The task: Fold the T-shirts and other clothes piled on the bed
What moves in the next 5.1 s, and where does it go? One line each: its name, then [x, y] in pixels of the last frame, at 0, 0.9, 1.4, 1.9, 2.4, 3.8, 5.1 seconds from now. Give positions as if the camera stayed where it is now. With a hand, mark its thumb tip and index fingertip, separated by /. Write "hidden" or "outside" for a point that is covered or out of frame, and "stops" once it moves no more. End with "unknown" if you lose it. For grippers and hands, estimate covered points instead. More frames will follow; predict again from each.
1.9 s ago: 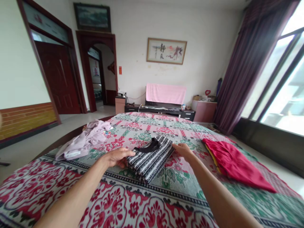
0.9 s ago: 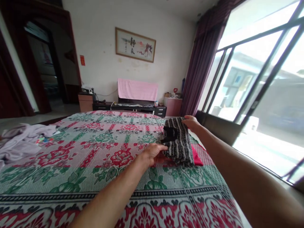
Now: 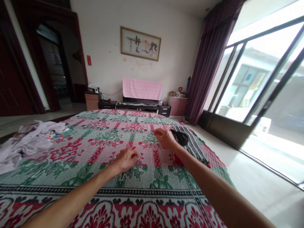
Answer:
light pink T-shirt: [29, 141] [29, 141] [18, 147] [55, 145] [84, 155] [109, 153] [105, 163]
left hand: [138, 158]/[139, 158] [76, 161]/[81, 157] outside [76, 156]/[83, 153] [53, 155]/[60, 155] [70, 161]/[65, 170] [75, 133]/[74, 135]
right hand: [158, 136]/[153, 135] [132, 147]/[130, 148] [132, 148]/[130, 149] [132, 148]/[130, 148] [126, 149]/[125, 150] [140, 136]/[140, 129] [138, 140]/[136, 143]

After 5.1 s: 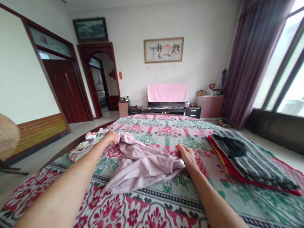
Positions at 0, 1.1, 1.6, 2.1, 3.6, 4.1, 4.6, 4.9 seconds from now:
light pink T-shirt: [145, 165] [148, 160] [137, 163] hidden [129, 162] [139, 122] [147, 100] [153, 118]
left hand: [121, 136]/[120, 138] [146, 173]/[150, 158] [120, 148]/[123, 145] unknown
right hand: [178, 145]/[175, 148] [177, 147]/[175, 152] [177, 145]/[174, 149] [171, 151]/[171, 158] [164, 153]/[164, 157] [177, 97]/[173, 96] [196, 53]/[189, 54] [199, 69]/[191, 72]

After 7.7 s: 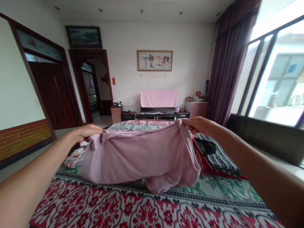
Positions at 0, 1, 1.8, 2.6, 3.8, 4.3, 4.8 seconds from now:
light pink T-shirt: [143, 156] [142, 150] [143, 151] [145, 152] stops
left hand: [106, 129]/[105, 129] [110, 162]/[111, 161] [106, 162]/[110, 160] [104, 164]/[109, 160] unknown
right hand: [180, 119]/[185, 125] [153, 175]/[151, 165] [172, 158]/[171, 158] [179, 153]/[178, 153] [186, 154]/[183, 151] [182, 151]/[182, 150] [182, 158]/[182, 153]

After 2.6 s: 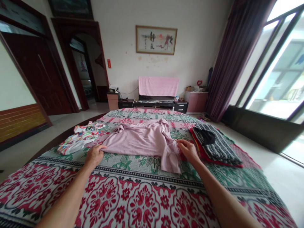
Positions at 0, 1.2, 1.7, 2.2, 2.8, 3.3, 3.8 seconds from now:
right hand: [178, 143]/[176, 142] [184, 144]/[182, 140] [181, 141]/[180, 139] [180, 147]/[181, 142] [161, 152]/[158, 153] [161, 153]/[159, 155] [158, 157]/[159, 156]

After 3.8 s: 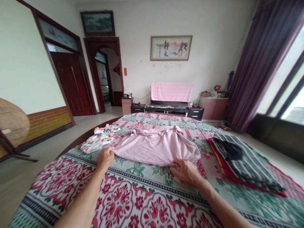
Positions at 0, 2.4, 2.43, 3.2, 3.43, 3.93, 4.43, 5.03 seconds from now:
light pink T-shirt: [157, 147] [158, 138] [158, 138] [170, 107] [173, 112] [160, 104] [162, 124] [159, 140]
left hand: [110, 152]/[114, 149] [119, 140]/[119, 135] [120, 138]/[120, 134] [105, 61]/[103, 57] [100, 57]/[97, 56] [118, 74]/[117, 71] unknown

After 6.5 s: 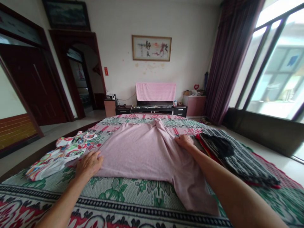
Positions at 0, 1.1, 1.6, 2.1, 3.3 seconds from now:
left hand: [101, 155]/[99, 152] [99, 155]/[98, 152] [101, 155]/[99, 152] [101, 155]/[99, 152] [89, 172]/[92, 172]
right hand: [175, 138]/[178, 141] [187, 138]/[189, 139] [186, 146]/[184, 143] [194, 158]/[189, 157] [206, 182]/[201, 184]

